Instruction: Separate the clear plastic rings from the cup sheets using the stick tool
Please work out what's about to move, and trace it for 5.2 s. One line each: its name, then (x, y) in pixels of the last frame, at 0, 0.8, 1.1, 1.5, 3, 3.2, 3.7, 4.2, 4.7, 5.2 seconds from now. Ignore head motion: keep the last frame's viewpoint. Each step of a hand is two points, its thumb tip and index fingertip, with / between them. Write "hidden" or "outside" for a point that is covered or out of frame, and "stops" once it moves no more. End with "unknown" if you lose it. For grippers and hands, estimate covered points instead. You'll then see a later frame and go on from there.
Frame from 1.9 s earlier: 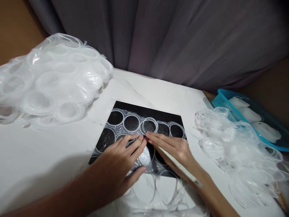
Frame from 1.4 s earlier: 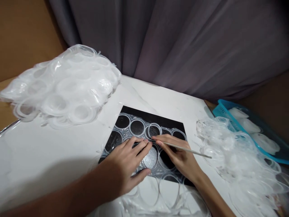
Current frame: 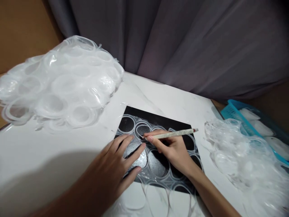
white stick tool: (172, 134) (198, 90) (162, 121) (146, 122) (144, 123) (179, 85) (185, 154) (185, 160) (163, 143) (171, 154)
bunch of clear plastic rings: (143, 130) (167, 80) (130, 112) (121, 123) (121, 115) (148, 72) (142, 165) (148, 173) (133, 178) (152, 176)
left hand: (136, 163)/(145, 145) (139, 165)/(146, 144) (140, 167)/(134, 138) (137, 168)/(124, 138) (141, 167)/(123, 136) (139, 167)/(124, 137) (140, 173)/(146, 142) (149, 167)/(143, 173) (133, 143)/(137, 171) (143, 179)/(161, 168)
right hand: (149, 137)/(144, 134) (175, 85)/(173, 81) (138, 117)/(134, 111) (127, 129)/(127, 129) (134, 113)/(124, 107) (155, 78)/(152, 75) (161, 152)/(153, 149) (165, 155)/(155, 156) (166, 156)/(165, 140) (165, 193)/(142, 191)

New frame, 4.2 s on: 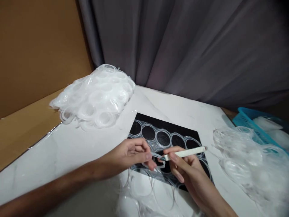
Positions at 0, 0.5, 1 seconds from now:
white stick tool: (184, 153) (168, 143) (170, 143)
bunch of clear plastic rings: (154, 162) (143, 158) (157, 158)
left hand: (155, 153)/(151, 159) (144, 135)/(146, 154) (150, 154)/(163, 154)
right hand: (169, 150)/(162, 154) (171, 155)/(171, 143) (167, 174)/(150, 169)

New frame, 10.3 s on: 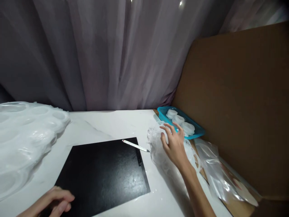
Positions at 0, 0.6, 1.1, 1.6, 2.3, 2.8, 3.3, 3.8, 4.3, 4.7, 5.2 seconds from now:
white stick tool: (135, 146) (129, 144) (126, 150) (125, 151) (123, 152) (123, 153) (122, 147) (122, 144) (123, 145) stops
right hand: (164, 135)/(160, 129) (143, 152)/(132, 145) (138, 152)/(129, 149) (136, 153)/(128, 149) (132, 154)/(129, 149) (131, 154)/(129, 149) (126, 149)/(126, 146) (130, 144)/(131, 144) (131, 144)/(133, 143) stops

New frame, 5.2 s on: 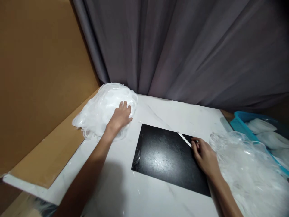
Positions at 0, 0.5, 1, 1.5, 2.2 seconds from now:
clear plastic cup sheet with rings: (107, 110) (108, 109) (111, 111) (106, 115) (59, 91)
left hand: (132, 116)/(131, 109) (130, 116)/(130, 112) (122, 102)/(121, 103) (109, 97)/(110, 100) outside/(6, 12)
right hand: (193, 143)/(192, 140) (193, 145)/(192, 140) (190, 144)/(189, 140) (110, 116)/(113, 104) (107, 114)/(113, 102)

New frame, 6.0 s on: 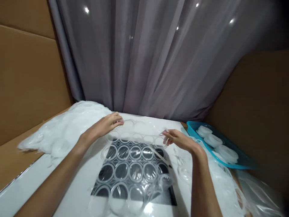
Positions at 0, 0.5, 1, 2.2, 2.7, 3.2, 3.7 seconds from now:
white stick tool: (161, 157) hidden hidden hidden (168, 130) (184, 113) (186, 110)
clear plastic cup sheet with rings: (135, 164) (137, 158) (137, 164) (133, 175) (135, 170) (139, 154) (137, 147)
left hand: (124, 122)/(123, 122) (124, 112)/(124, 113) (136, 130)/(129, 131) (142, 143)/(130, 144) (138, 143)/(139, 134) (120, 114)/(119, 113) (125, 107)/(121, 108)
right hand: (162, 131)/(163, 140) (169, 122)/(166, 127) (163, 120)/(165, 133) (145, 149)/(148, 147) (153, 134)/(152, 132) (178, 117)/(172, 115) (183, 113)/(178, 111)

